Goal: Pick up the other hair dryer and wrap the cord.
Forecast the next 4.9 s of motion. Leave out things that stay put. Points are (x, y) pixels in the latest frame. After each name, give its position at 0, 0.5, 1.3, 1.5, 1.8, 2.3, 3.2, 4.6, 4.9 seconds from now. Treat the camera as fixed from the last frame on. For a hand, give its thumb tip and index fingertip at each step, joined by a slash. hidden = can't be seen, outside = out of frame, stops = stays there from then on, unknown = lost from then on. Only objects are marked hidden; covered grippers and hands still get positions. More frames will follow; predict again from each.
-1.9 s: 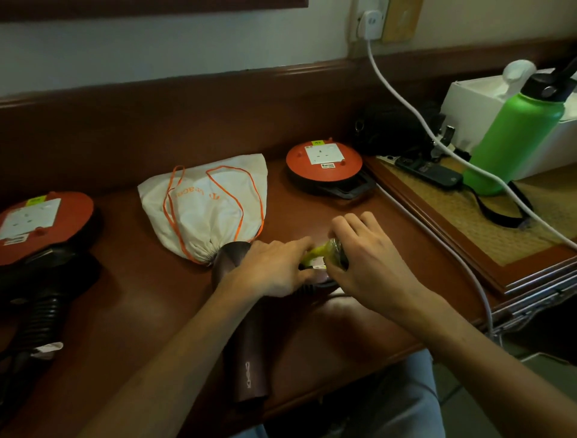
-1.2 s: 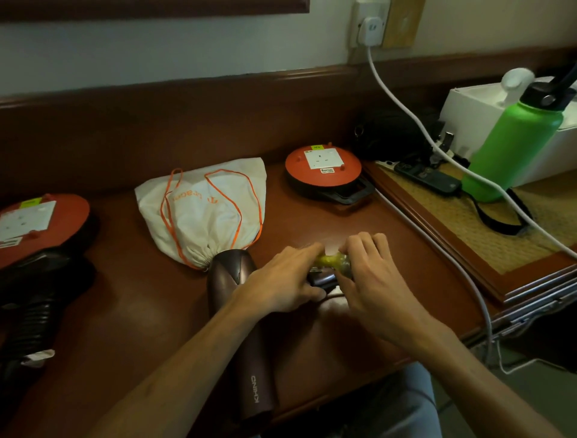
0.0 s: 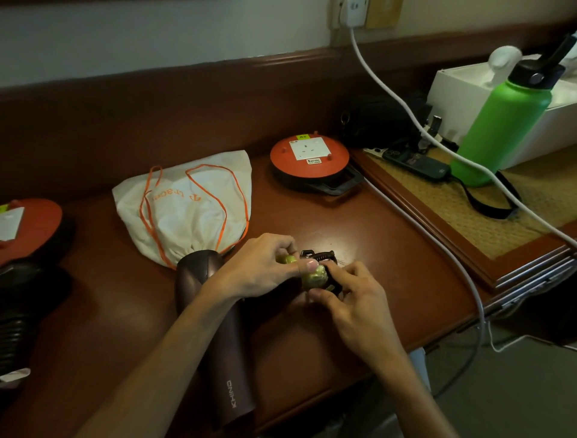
metallic purple hair dryer: (225, 312) (220, 314) (218, 311) (219, 312) (220, 311) (223, 313) (240, 305) (246, 305) (247, 304)
left hand: (318, 261)/(296, 268) (317, 261)/(299, 264) (302, 295)/(300, 233) (300, 296)/(302, 235) (300, 303)/(299, 236) (307, 297)/(308, 255) (302, 253)/(297, 208) (323, 245)/(306, 206) (327, 240)/(306, 206)
right hand: (310, 289)/(317, 255) (311, 293)/(309, 261) (323, 233)/(321, 217) (309, 233)/(317, 219) (313, 236)/(321, 221) (329, 228)/(327, 215) (389, 259)/(374, 237) (325, 240)/(339, 243) (335, 247)/(344, 235)

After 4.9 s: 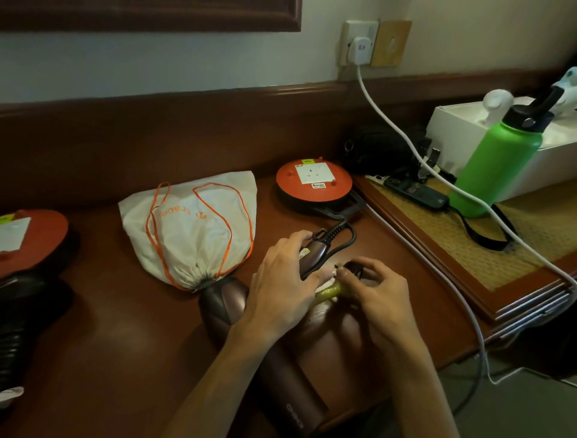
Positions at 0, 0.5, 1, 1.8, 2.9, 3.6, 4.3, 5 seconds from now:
metallic purple hair dryer: (251, 327) (249, 323) (250, 321) (244, 332) (263, 299) (280, 296) (356, 245) (321, 251)
left hand: (333, 266)/(313, 231) (323, 253)/(310, 228) (324, 254)/(309, 229) (306, 241)/(296, 235) (334, 281)/(320, 242) (277, 272)/(227, 234) (357, 228)/(346, 202) (220, 272)/(209, 253)
right hand: (339, 272)/(347, 260) (349, 259)/(350, 235) (337, 234)/(332, 239) (327, 238)/(315, 232) (338, 251)/(338, 251) (341, 268)/(329, 240) (404, 294)/(415, 275) (246, 281)/(245, 267)

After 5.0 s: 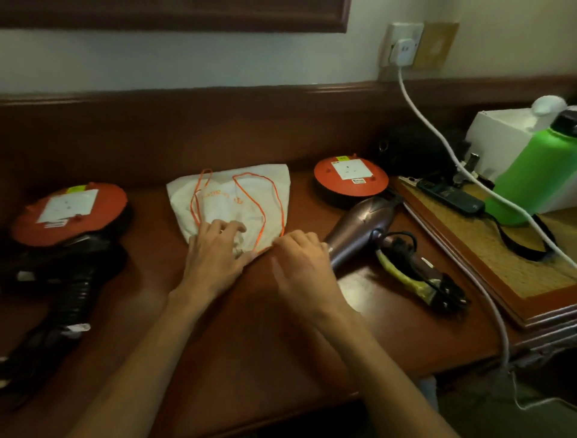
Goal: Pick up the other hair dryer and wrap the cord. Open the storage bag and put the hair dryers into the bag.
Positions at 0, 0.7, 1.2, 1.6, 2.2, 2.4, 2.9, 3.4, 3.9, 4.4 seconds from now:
white drawstring bag with orange cords: (233, 206) (221, 202) (225, 210) (235, 219) (221, 242) (219, 237) (221, 230) (221, 220) (219, 104) (227, 224)
left hand: (252, 252)/(243, 233) (227, 232)/(228, 222) (196, 195)/(202, 197) (196, 237)/(203, 213) (156, 239)/(170, 218) (164, 248)/(173, 201) (153, 227)/(151, 190) (129, 237)/(141, 197) (112, 85)/(93, 38) (166, 257)/(175, 249)
right hand: (277, 258)/(276, 247) (238, 224)/(246, 230) (242, 211)/(237, 211) (277, 207)/(283, 210) (274, 266)/(257, 227) (272, 219)/(262, 216) (288, 249)/(269, 211) (293, 229)/(269, 187) (288, 81)/(303, 55) (287, 229)/(292, 227)

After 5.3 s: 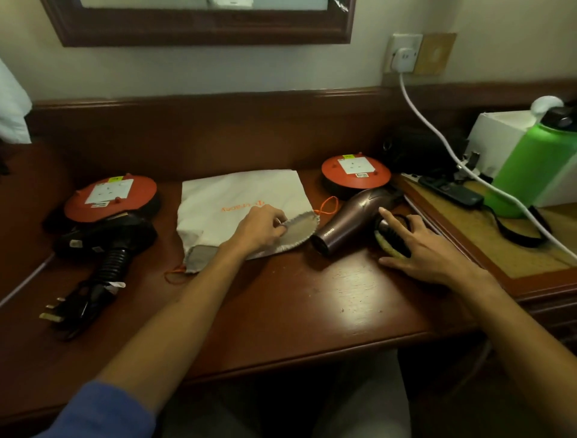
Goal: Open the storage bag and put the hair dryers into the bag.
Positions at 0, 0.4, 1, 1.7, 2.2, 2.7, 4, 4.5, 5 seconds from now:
metallic purple hair dryer: (368, 215) (370, 215) (304, 230) (300, 222) (286, 207) (286, 202) (311, 207) hidden hidden
white drawstring bag with orange cords: (243, 215) (245, 213) (253, 222) (256, 227) (254, 227) (263, 224) (275, 215) (275, 221) (275, 220)
left hand: (286, 226)/(285, 223) (292, 219)/(288, 215) (316, 191)/(314, 189) (324, 199)/(323, 195) (315, 182)/(315, 176) (315, 169)/(318, 164) (297, 172)/(295, 181) (259, 215)/(241, 198) (256, 214)/(242, 197)
right hand: (380, 258)/(384, 205) (392, 253)/(393, 202) (336, 274)/(333, 213) (284, 237)/(296, 220) (282, 200)/(297, 186) (277, 210)/(290, 180) (319, 220)/(315, 222) (284, 198)/(278, 189) (294, 201)/(285, 181)

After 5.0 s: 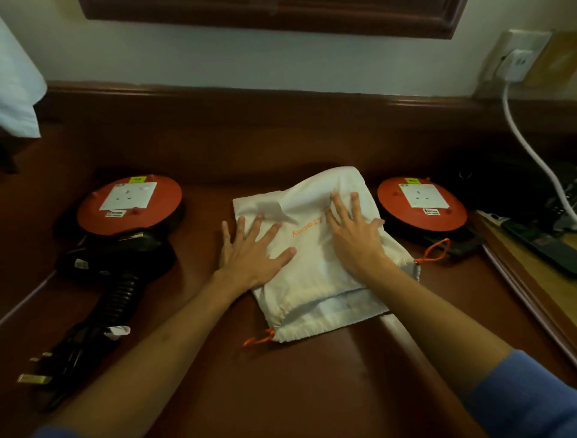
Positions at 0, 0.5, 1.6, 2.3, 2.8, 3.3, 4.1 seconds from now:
black hair dryer: (123, 274) (123, 274) (294, 220) (370, 268) (329, 288) (320, 256) (301, 263)
white drawstring bag with orange cords: (314, 253) (308, 247) (343, 282) (303, 260) (341, 255) (347, 271) (337, 268)
left hand: (294, 248)/(277, 220) (213, 254)/(199, 230) (286, 232)/(290, 229) (300, 267)/(297, 271) (303, 206)/(302, 206) (314, 223)/(315, 215) (291, 240)/(293, 226)
right hand: (340, 233)/(331, 206) (313, 248)/(313, 221) (271, 268)/(284, 227) (398, 325)/(387, 263) (334, 334)/(326, 273) (286, 287)/(291, 243) (296, 315)/(308, 259)

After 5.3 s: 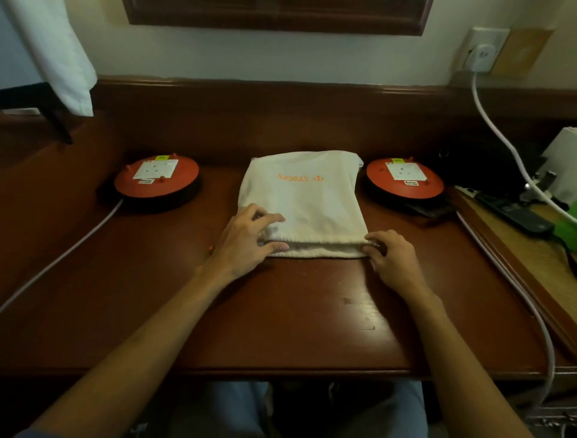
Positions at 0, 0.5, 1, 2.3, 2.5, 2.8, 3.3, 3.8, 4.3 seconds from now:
white drawstring bag with orange cords: (304, 204) (300, 205) (297, 206) (300, 190) (302, 182) (301, 179) (302, 182) (298, 203) (298, 199)
left hand: (287, 246)/(281, 220) (215, 251)/(213, 250) (231, 246)/(223, 221) (263, 196)/(255, 203) (259, 167)/(245, 174) (224, 157)/(219, 160) (184, 160)/(178, 166) (208, 149)/(196, 171) (304, 147)/(293, 142)
right hand: (367, 249)/(367, 240) (385, 251)/(382, 250) (380, 245)/(392, 227) (337, 219)/(339, 224) (349, 184)/(351, 193) (370, 175)/(372, 187) (392, 188)/(397, 201) (392, 186)/(398, 195) (312, 152)/(309, 152)

